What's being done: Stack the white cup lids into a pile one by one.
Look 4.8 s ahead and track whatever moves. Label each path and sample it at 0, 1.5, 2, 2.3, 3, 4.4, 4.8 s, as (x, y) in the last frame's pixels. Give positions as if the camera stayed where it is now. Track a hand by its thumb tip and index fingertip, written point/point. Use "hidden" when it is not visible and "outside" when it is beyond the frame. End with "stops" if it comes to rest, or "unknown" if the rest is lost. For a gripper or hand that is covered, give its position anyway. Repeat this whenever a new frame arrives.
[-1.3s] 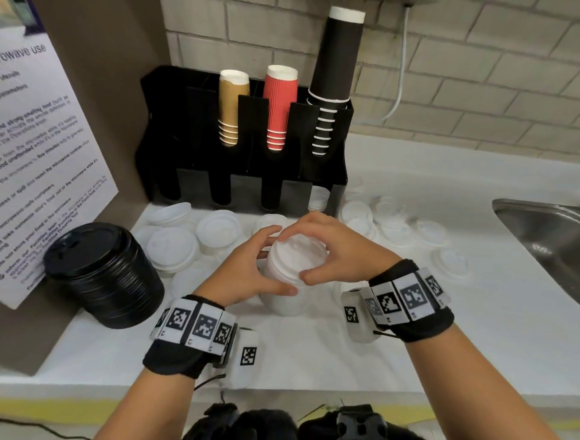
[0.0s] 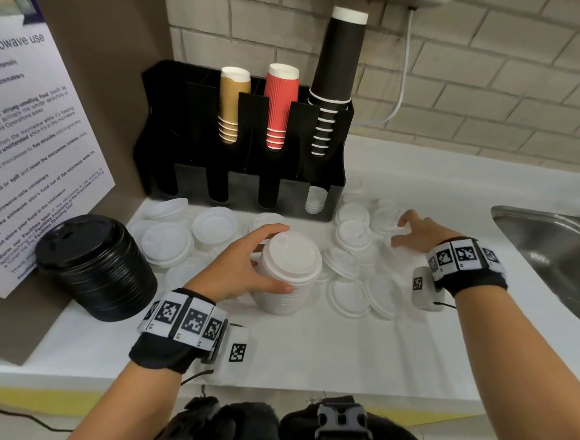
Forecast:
white cup lid: (401, 238) (294, 252) (294, 252) (294, 252) hidden hidden hidden
white cup lid: (428, 237) (428, 237) (417, 239) (414, 240) (309, 244) (294, 250) (294, 250)
right hand: (392, 242)/(403, 228) (335, 220)/(340, 207) (403, 243)/(422, 242) (407, 245)/(424, 234) (312, 264)/(305, 231) (381, 234)/(391, 224) (401, 242)/(395, 222)

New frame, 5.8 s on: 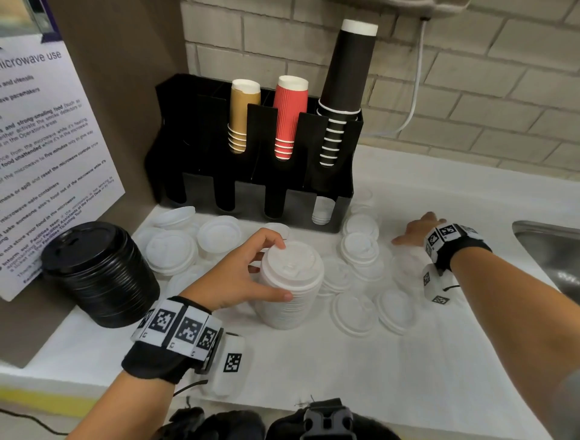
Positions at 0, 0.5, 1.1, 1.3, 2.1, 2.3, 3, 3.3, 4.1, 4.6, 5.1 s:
white cup lid: hidden (403, 211) (295, 249) (293, 258) stops
left hand: (290, 295)/(285, 250) (292, 296)/(285, 250) (292, 295)/(268, 214) (292, 295)/(264, 210) (294, 294)/(291, 240) stops
right hand: (391, 238)/(410, 235) (395, 214)/(406, 201) (297, 269)/(284, 244) (294, 281)/(279, 256) (346, 244)/(366, 225) (345, 255)/(353, 228) (353, 248)/(353, 212) (360, 236)/(363, 202) (376, 222)/(366, 212) (354, 225)/(348, 204) (360, 209)/(354, 203)

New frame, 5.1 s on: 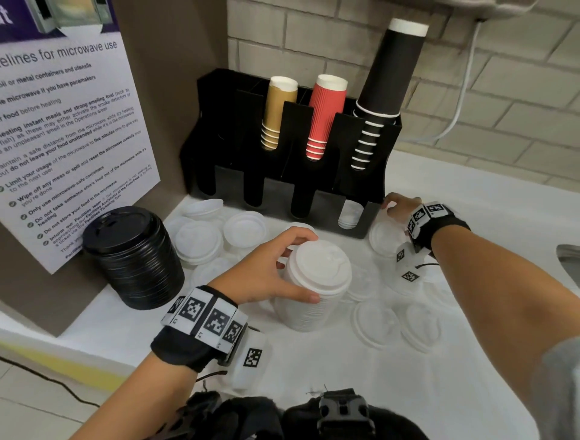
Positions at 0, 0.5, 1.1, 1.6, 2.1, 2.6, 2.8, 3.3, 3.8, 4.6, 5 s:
white cup lid: hidden hidden (376, 207) (321, 260) stops
white cup lid: hidden hidden hidden (393, 203) (393, 203) (393, 203) (393, 203) hidden hidden hidden (412, 182)
left hand: (316, 298)/(317, 241) (318, 298)/(319, 241) (319, 296)/(318, 240) (317, 298)/(305, 218) (317, 300)/(315, 232) (316, 298)/(320, 233) (316, 300)/(315, 227) (321, 293)/(325, 244) (323, 265)/(325, 244) (326, 266)/(328, 243) (320, 290)/(325, 246)
right hand: (388, 216)/(382, 209) (367, 228)/(372, 204) (383, 202)/(372, 180) (316, 279)/(306, 244) (316, 287)/(306, 247) (320, 278)/(308, 244) (317, 280)/(303, 248) (391, 187)/(394, 178) (380, 209)/(381, 202) (374, 226)/(380, 208) (407, 166)/(414, 164)

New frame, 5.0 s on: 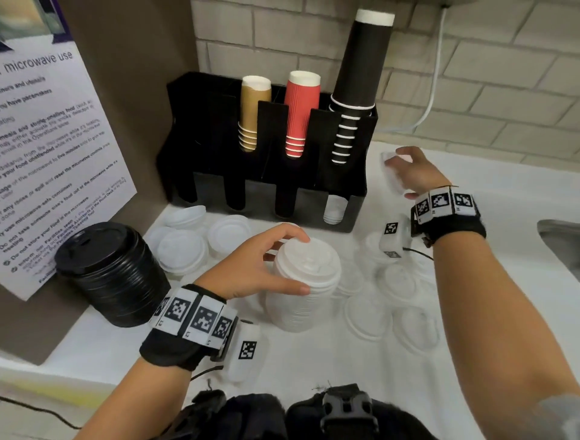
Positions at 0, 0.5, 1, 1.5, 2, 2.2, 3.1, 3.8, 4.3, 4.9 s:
tall stack of white lids: (303, 289) (298, 290) (295, 294) (296, 292) (300, 287) (300, 287) (301, 286) (297, 286) (283, 225) (192, 160)
white cup lid: (392, 172) (328, 241) (306, 261) (305, 257) (309, 258) (308, 260) (308, 258) (306, 253) (295, 194) (191, 107)
left hand: (307, 290)/(309, 245) (312, 296)/(303, 233) (310, 302)/(291, 223) (305, 285)/(301, 236) (300, 272)/(300, 236) (299, 271)/(298, 236) (300, 268)/(301, 235) (292, 252)/(299, 263) (296, 288)/(265, 214) (227, 207)/(172, 157)
right hand: (385, 157)/(392, 154) (329, 247)/(330, 236) (295, 279)/(297, 258) (301, 268)/(306, 258) (407, 241)/(398, 223) (407, 230)/(401, 216) (349, 242)/(336, 245) (310, 256)/(308, 266) (300, 197)/(289, 213) (258, 131)/(240, 156)

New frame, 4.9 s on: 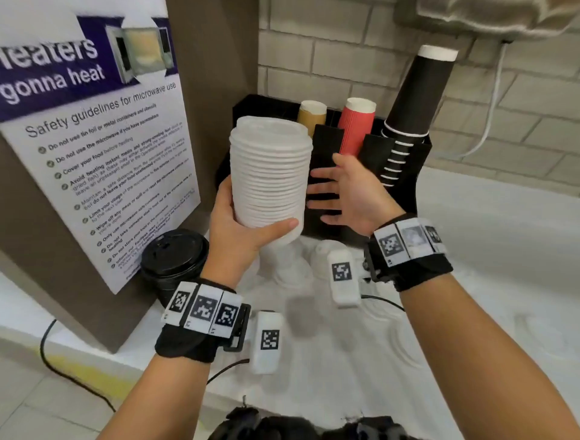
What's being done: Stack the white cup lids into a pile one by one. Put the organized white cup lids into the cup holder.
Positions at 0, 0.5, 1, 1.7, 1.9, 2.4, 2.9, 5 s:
tall stack of white lids: (269, 180) (229, 151) (224, 147) (241, 148) (246, 142) (258, 175) (231, 224) (211, 225)
white cup lid: (271, 132) (227, 93) (222, 90) (241, 95) (241, 87) (260, 131) (221, 187) (210, 210)
left hand: (299, 226)/(248, 175) (260, 196)/(214, 148) (256, 191)/(210, 147) (272, 189)/(224, 144) (282, 181)/(224, 139) (275, 175)/(225, 103) (229, 196)/(219, 186) (292, 203)/(300, 197)
right hand: (326, 156)/(303, 176) (221, 288)/(199, 241) (274, 289)/(250, 266) (275, 235)/(263, 213) (276, 211)/(268, 169) (271, 224)/(273, 178) (248, 263)/(261, 225) (341, 233)/(364, 244)

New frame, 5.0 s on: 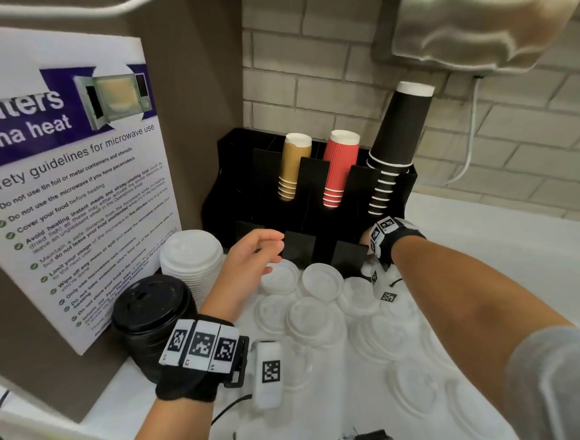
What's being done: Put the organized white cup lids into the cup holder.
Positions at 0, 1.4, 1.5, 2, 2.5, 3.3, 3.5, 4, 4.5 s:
short stack of small white lids: hidden (294, 284) (294, 285) (273, 280) (261, 282) (277, 288) (275, 285) (262, 285) (271, 289)
small white cup lid: (310, 317) (310, 317) (310, 317) (310, 317) (305, 310) (289, 286) (286, 285) (272, 284) (281, 287)
small white cup lid: hidden hidden hidden hidden hidden (303, 326) (303, 326) (303, 313) (300, 277)
left hand: (278, 241)/(286, 235) (288, 257)/(303, 247) (286, 257)/(303, 250) (271, 256)/(277, 248) (259, 253)/(267, 250) (277, 255)/(290, 249) (277, 255)/(284, 248) (271, 260)/(269, 251) (274, 261)/(280, 253)
right hand: (331, 269)/(356, 277) (290, 300)/(293, 246) (289, 302)/(292, 252) (318, 268)/(321, 249) (296, 326)/(299, 287) (290, 300)/(285, 257) (286, 288)/(290, 252) (294, 328)/(304, 303) (301, 269)/(295, 250)

